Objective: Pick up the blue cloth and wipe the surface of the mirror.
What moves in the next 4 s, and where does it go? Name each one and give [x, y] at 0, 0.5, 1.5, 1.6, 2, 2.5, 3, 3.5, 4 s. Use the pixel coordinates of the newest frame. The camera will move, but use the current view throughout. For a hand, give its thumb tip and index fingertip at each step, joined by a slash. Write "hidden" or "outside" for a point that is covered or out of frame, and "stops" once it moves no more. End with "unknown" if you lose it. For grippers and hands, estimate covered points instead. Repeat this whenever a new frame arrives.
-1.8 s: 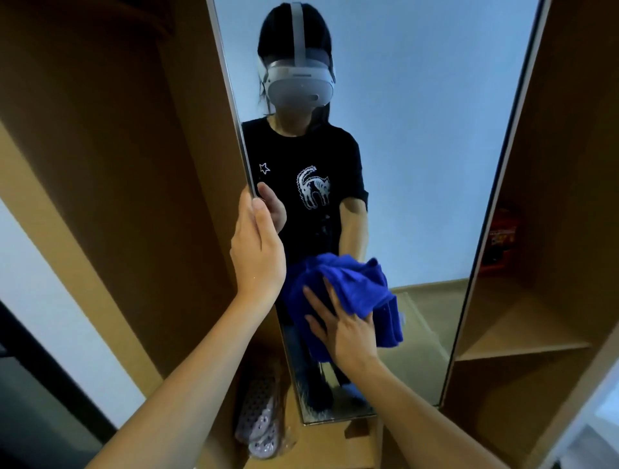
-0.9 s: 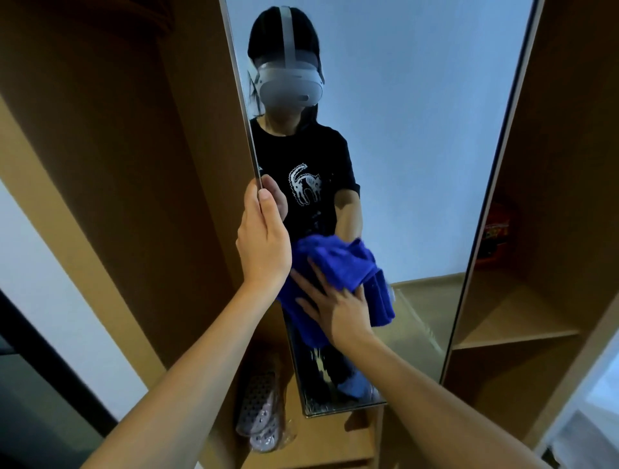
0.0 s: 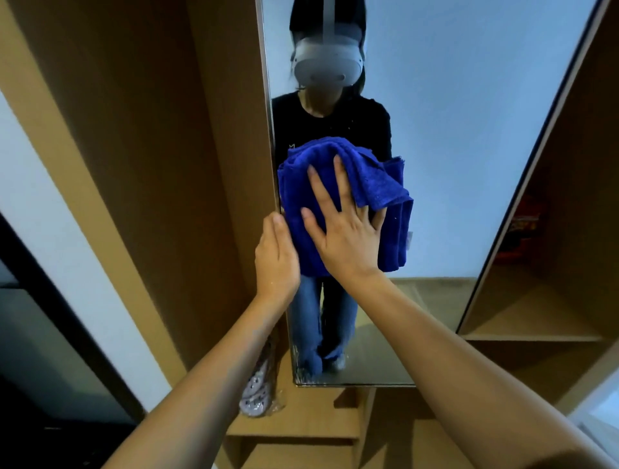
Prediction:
blue cloth: [343, 206] [329, 272] [337, 332] [349, 335] [408, 345] [431, 348] [421, 320] [424, 375] [366, 380]
left hand: [279, 213]/[292, 216] [264, 264]/[290, 246] [281, 308]/[300, 318] [285, 307]/[301, 313] [289, 306]/[285, 287] [289, 308]/[288, 292] stops
right hand: [306, 208]/[318, 166] [294, 271]/[304, 239] [309, 327]/[313, 304] [322, 329]/[328, 306] [384, 333]/[396, 310] [410, 334]/[426, 312] [395, 308]/[411, 284] [404, 362]/[417, 341] [342, 369]/[356, 350]

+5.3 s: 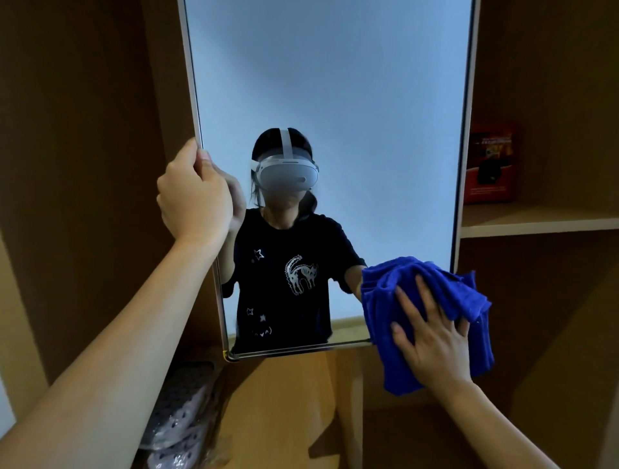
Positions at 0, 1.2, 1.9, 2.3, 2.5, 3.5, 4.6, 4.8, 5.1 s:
blue cloth: [427, 324] [300, 356] [441, 357] [408, 319] [404, 314] [421, 233] [378, 152] [406, 230] [296, 240]
left hand: [196, 149]/[198, 142] [196, 149]/[200, 142] [196, 149]/[197, 142] [196, 150]/[189, 134] [195, 151]/[190, 135] [198, 148]/[186, 131] [193, 137]/[202, 135] [186, 139]/[204, 141] [172, 127]/[213, 151]
right hand: [395, 316]/[402, 276] [266, 398]/[251, 347] [404, 363]/[409, 318] [385, 283]/[386, 252] [381, 277]/[394, 240] [398, 180]/[422, 143] [324, 124]/[342, 77] [360, 200]/[384, 158] [225, 241]/[228, 183]

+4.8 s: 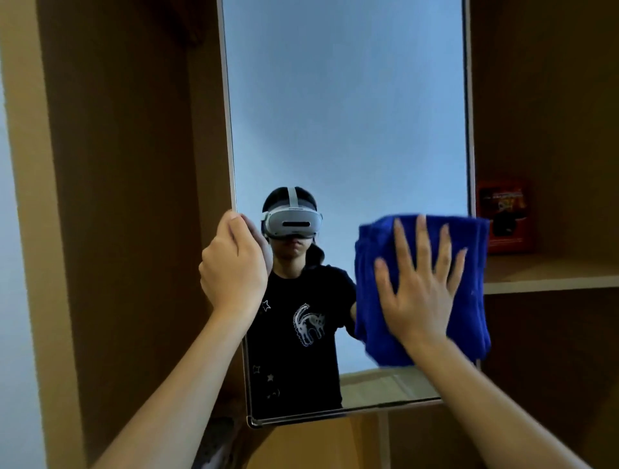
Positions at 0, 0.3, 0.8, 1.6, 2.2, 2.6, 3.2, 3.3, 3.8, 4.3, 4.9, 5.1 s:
blue cloth: [422, 289] [319, 298] [428, 190] [436, 269] [437, 274] [452, 207] outside outside outside outside outside outside
left hand: [229, 215]/[242, 213] [219, 209]/[248, 221] [238, 209]/[243, 212] [424, 306]/[407, 246] [426, 294]/[413, 244] [433, 222]/[420, 177] outside outside outside outside outside outside
right hand: [377, 261]/[397, 223] [256, 299]/[260, 248] [387, 156]/[406, 121] [428, 253]/[443, 209] [463, 251]/[476, 248] [494, 218]/[490, 181] outside outside outside outside outside outside

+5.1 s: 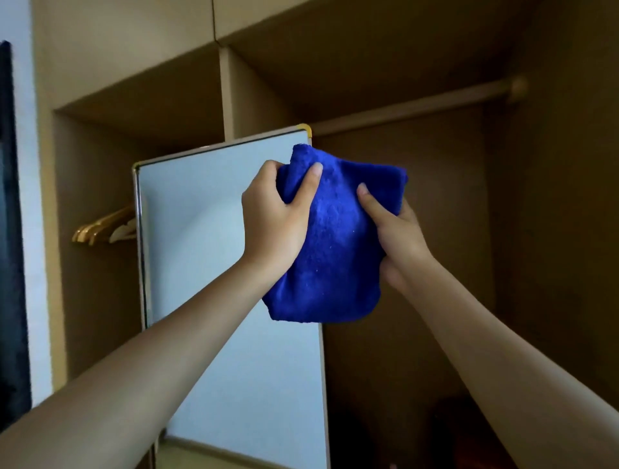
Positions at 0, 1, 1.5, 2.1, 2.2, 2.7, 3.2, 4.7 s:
blue cloth: [333, 236] [295, 194] [301, 238] [309, 264] [310, 267] [311, 315] [309, 314] outside
left hand: [317, 163]/[301, 185] [303, 115]/[292, 124] [331, 162]/[332, 159] [326, 196]/[327, 191] [333, 208]/[350, 196] [335, 274]/[316, 273] [335, 273]/[313, 268] [342, 456]/[329, 436]
right hand: [358, 185]/[361, 182] [309, 138]/[322, 113] [293, 199]/[330, 160] [307, 270]/[334, 227] [303, 269]/[331, 225] [301, 329]/[335, 284] [300, 327]/[331, 287] outside/[332, 467]

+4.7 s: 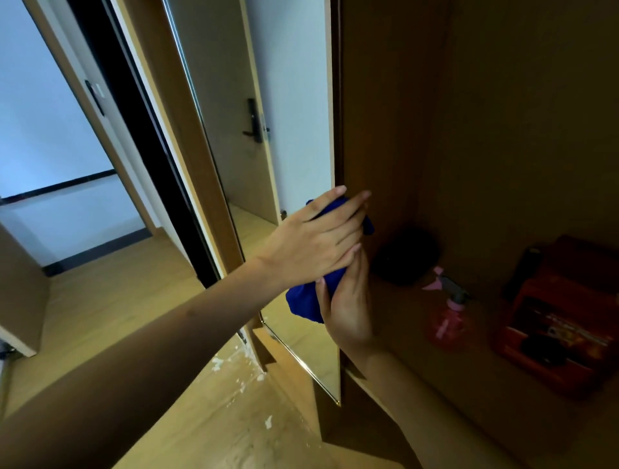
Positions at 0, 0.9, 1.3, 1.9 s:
blue cloth: [329, 259] [332, 317] [333, 314] [337, 336]
left hand: [355, 231]/[352, 214] [349, 313]/[357, 291] [345, 301]/[353, 284] [351, 322]/[357, 307]
right hand: [322, 269]/[349, 240] [330, 327]/[352, 312] [328, 319]/[349, 305] [327, 339]/[352, 321]

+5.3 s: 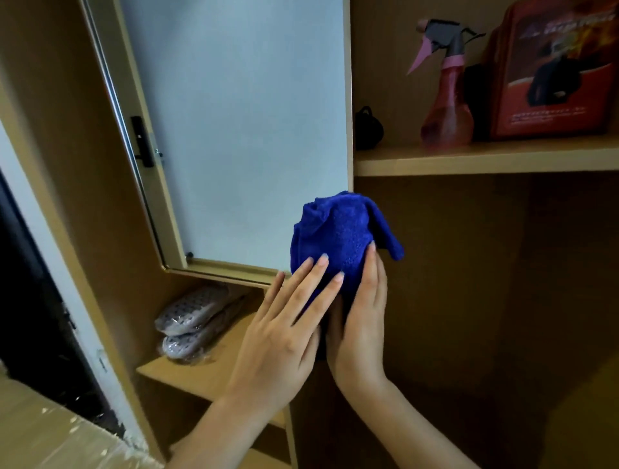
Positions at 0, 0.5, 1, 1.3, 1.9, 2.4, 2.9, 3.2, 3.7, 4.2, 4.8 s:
blue cloth: [340, 250] [336, 279] [295, 295] [276, 287] [281, 278] [272, 284] [268, 287] [272, 289] [294, 290] [314, 293] [312, 294]
left hand: [318, 314]/[337, 271] [281, 321]/[291, 332] [239, 282]/[237, 284] [230, 264]/[241, 287] [240, 247]/[251, 281] [225, 251]/[182, 265] [300, 310]/[282, 268] [300, 297]/[284, 258] [327, 298]/[336, 266] [335, 302]/[367, 281] [331, 306]/[363, 285]

